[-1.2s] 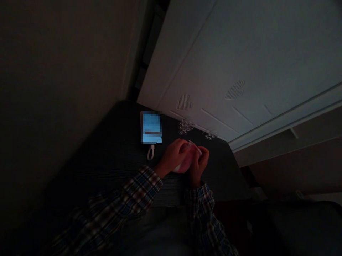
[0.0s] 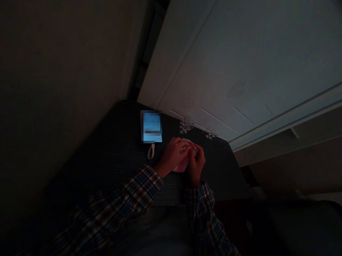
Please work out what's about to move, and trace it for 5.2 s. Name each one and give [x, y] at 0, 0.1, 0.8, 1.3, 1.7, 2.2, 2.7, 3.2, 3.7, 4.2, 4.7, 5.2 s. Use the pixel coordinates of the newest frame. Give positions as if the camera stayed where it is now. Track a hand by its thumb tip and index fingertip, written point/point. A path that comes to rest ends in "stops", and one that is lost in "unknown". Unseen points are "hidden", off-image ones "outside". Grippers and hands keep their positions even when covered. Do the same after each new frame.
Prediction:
pink and white cloth: [184, 159] [184, 159] [184, 159] [186, 161] [185, 161] [185, 161] [185, 161] [185, 161] [186, 158] [191, 157] [189, 159] [187, 161]
small clear plastic piece: hidden hidden hidden hidden hidden hidden hidden hidden [187, 151] [191, 155] [195, 154] [191, 143]
left hand: [188, 149]/[191, 147] [187, 149]/[190, 147] [184, 150]/[186, 149] [185, 151]/[187, 150] [186, 149]/[187, 149] [186, 150]/[187, 149] [187, 149]/[188, 149] [189, 150]/[190, 147] [191, 156]/[194, 146] [195, 162]/[199, 151] [195, 158]/[196, 154] [192, 148]/[192, 149]
right hand: [192, 151]/[193, 145] [192, 150]/[192, 145] [194, 151]/[191, 147] [200, 152]/[191, 147] [197, 152]/[192, 148] [195, 152]/[191, 148] [195, 151]/[191, 147] [195, 150]/[189, 147] [198, 151]/[192, 152] [201, 151]/[195, 155] [197, 152]/[191, 154] [199, 151]/[197, 148]

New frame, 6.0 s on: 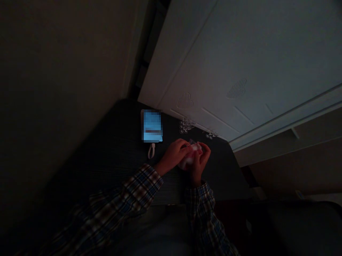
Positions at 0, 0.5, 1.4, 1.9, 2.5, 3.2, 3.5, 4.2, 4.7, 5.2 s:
small clear plastic piece: [191, 144] [188, 139] [185, 147] [185, 146] [189, 146] stops
left hand: [191, 148]/[192, 148] [188, 143]/[187, 142] [189, 150]/[187, 146] [186, 148]/[188, 143] [187, 147]/[189, 142] [185, 148]/[187, 142] [187, 148]/[188, 144] [189, 145]/[185, 151] stops
right hand: [199, 152]/[203, 145] [199, 150]/[195, 145] [206, 151]/[194, 149] [193, 149]/[191, 149] [198, 149]/[195, 150] stops

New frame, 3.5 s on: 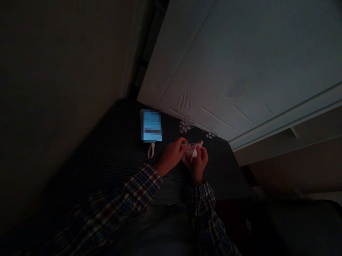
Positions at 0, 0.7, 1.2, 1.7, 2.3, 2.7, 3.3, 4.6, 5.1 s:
left hand: [187, 147]/[188, 144] [189, 145]/[185, 151] [188, 145]/[185, 150] [188, 146]/[185, 150] [186, 147]/[189, 142] [192, 154]/[192, 146] [188, 149]/[187, 143] [184, 143]/[185, 145] [186, 146]/[186, 144]

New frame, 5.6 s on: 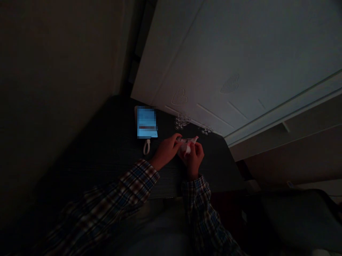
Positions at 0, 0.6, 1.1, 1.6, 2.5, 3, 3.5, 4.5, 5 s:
left hand: [182, 144]/[183, 137] [183, 144]/[183, 136] [184, 142]/[182, 146] [184, 143]/[183, 142] [184, 142]/[182, 146] [181, 142]/[183, 137] [178, 140]/[181, 136] [181, 144]/[180, 145] [180, 144]/[180, 144]

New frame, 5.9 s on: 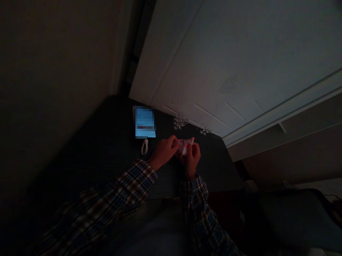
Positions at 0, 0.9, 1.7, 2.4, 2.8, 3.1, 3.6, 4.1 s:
left hand: [178, 145]/[178, 145] [178, 145]/[178, 145] [178, 145]/[178, 145] [178, 145]/[178, 142] [179, 144]/[180, 138] [180, 143]/[180, 142] [178, 142]/[178, 137] [177, 144]/[177, 134]

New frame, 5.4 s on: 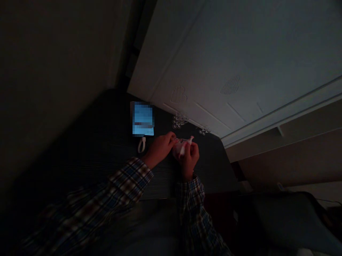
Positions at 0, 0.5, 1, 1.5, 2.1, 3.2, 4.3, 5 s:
left hand: [177, 142]/[177, 140] [179, 142]/[176, 144] [175, 140]/[178, 135] [178, 140]/[175, 145] [178, 143]/[175, 148] [178, 146]/[177, 145] [180, 143]/[180, 141] [183, 151]/[184, 149]

